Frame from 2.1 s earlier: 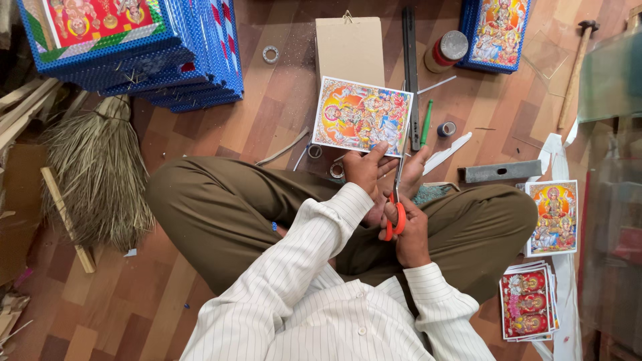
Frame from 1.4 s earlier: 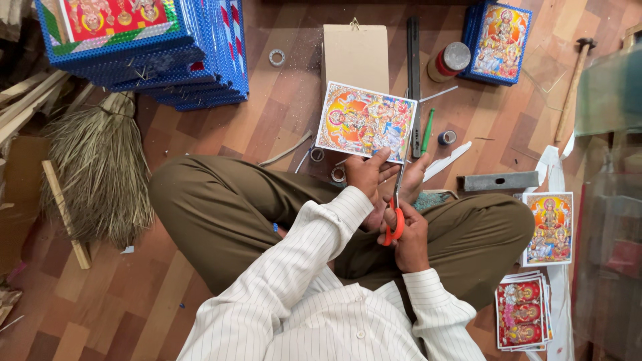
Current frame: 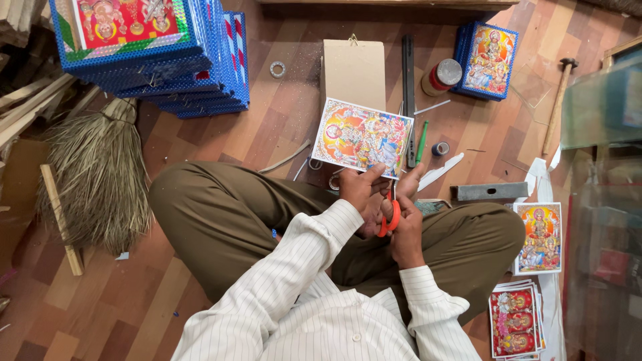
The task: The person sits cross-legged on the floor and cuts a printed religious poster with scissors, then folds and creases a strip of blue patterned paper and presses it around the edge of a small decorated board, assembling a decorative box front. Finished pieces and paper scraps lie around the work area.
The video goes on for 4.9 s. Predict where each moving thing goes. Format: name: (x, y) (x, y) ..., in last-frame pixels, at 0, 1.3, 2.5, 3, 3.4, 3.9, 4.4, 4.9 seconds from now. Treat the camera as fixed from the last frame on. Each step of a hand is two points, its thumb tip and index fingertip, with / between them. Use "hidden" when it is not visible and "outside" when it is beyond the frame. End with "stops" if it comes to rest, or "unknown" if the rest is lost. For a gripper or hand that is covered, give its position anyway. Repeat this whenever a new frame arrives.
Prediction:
colourful deity poster prints: (362, 138) (361, 144) (373, 126) (369, 127) (370, 127) (372, 127) (373, 132) (372, 135)
orange-handled scissors: (392, 199) (393, 198) (391, 215) (389, 212) (390, 211) (390, 212) (391, 204) (391, 205)
right hand: (387, 201)/(382, 192) (390, 195)/(383, 194) (395, 219)/(377, 213) (391, 215)/(376, 211) (389, 215)/(377, 210) (387, 217)/(378, 211) (388, 208)/(379, 203) (388, 206)/(379, 203)

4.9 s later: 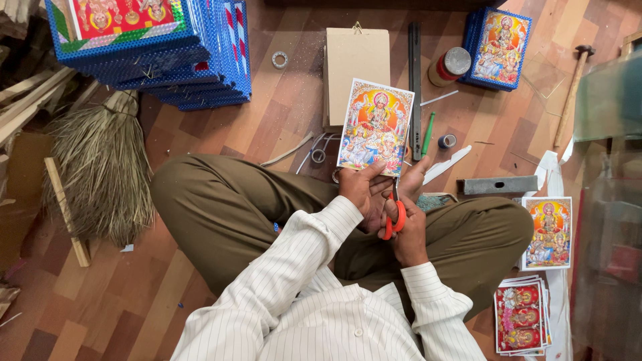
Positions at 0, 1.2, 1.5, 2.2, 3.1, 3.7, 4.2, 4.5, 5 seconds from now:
colourful deity poster prints: (376, 127) (376, 136) (378, 142) (378, 146) (353, 118) (358, 118) stops
left hand: (381, 164)/(380, 160) (380, 172)/(380, 165) (381, 180)/(379, 168) (379, 184)/(378, 172) (331, 144)/(330, 142) (378, 147)/(380, 144) stops

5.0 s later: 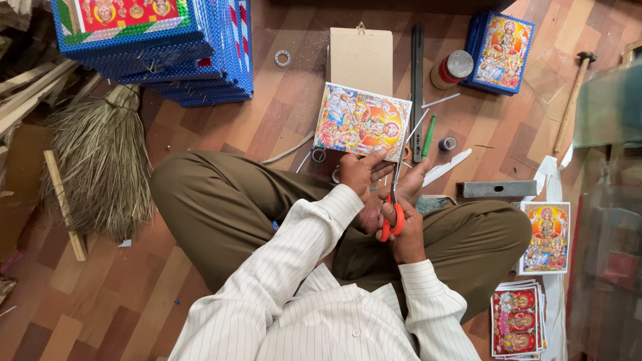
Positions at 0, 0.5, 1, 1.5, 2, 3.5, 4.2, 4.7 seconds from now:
colourful deity poster prints: (362, 121) (362, 122) (363, 124) (363, 130) (363, 131) (363, 138) (373, 109) (375, 111)
left hand: (382, 151)/(384, 149) (381, 151)/(383, 149) (381, 154)/(385, 153) (382, 161)/(385, 160) (382, 161)/(384, 159) (379, 169)/(381, 169) (374, 155)/(371, 158) (380, 150)/(382, 150)

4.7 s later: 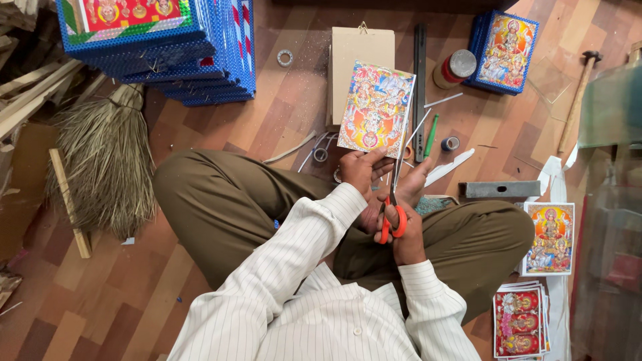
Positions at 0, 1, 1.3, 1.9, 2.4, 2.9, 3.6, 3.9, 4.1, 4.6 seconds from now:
colourful deity poster prints: (377, 110) (380, 112) (379, 111) (383, 122) (382, 127) (380, 128) (380, 139) (380, 140) (381, 141) (382, 147)
left hand: (382, 149)/(384, 150) (385, 152)/(387, 152) (385, 151)/(386, 152) (386, 160)/(388, 163) (384, 167)/(386, 167) (383, 168)/(385, 167) (382, 179)/(382, 175) (381, 179)/(381, 175) (382, 181)/(383, 179) (382, 188)/(385, 190)
right hand: (391, 205)/(380, 199) (390, 204)/(381, 196) (389, 205)/(381, 197) (394, 198)/(383, 192) (393, 196)/(383, 191) (390, 198)/(383, 193) (395, 196)/(383, 191) (390, 196)/(382, 192) (393, 195)/(384, 192) (395, 192)/(386, 196)

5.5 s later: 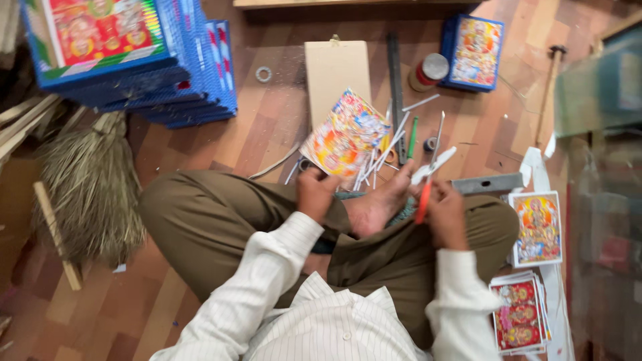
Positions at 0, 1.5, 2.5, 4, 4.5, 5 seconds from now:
colourful deity poster prints: (345, 137) (339, 90) stops
orange-handled scissors: (429, 176) (472, 159) stops
left hand: (339, 179)/(336, 175) (330, 136)/(327, 101) (328, 135)/(315, 94) (331, 140)/(310, 93) (315, 20)/outside (300, 3)/outside
right hand: (415, 187)/(419, 179) (356, 136)/(365, 106) (354, 134)/(373, 104) (352, 138)/(371, 93) (362, 176)/(367, 170) (360, 170)/(366, 167)

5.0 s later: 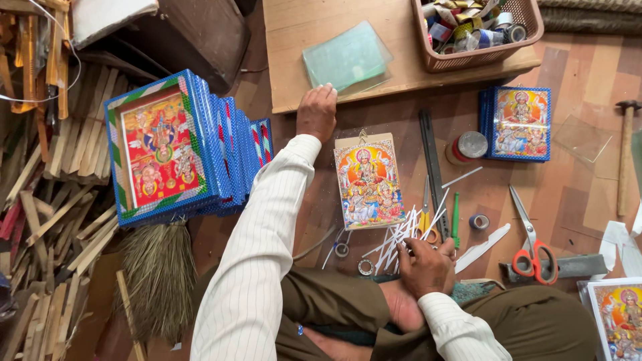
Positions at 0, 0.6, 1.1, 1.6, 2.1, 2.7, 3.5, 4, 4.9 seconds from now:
small clear glass pane: (347, 63) (285, 76) (371, 172) stops
left hand: (331, 99)/(337, 86) (299, 93)/(296, 88) (349, 198)/(344, 182) (360, 204)/(347, 187) (361, 210)/(342, 189) (360, 218)/(353, 195) (364, 217)/(355, 197) (363, 221)/(355, 198) (347, 253)/(344, 248)
right hand: (401, 247)/(407, 243) (400, 240)/(407, 235) (415, 205)/(407, 195) (411, 197)/(413, 187) (406, 201)/(413, 188) (399, 213)/(400, 198) (397, 211)/(401, 198) (397, 217)/(401, 204) (381, 268)/(383, 256)

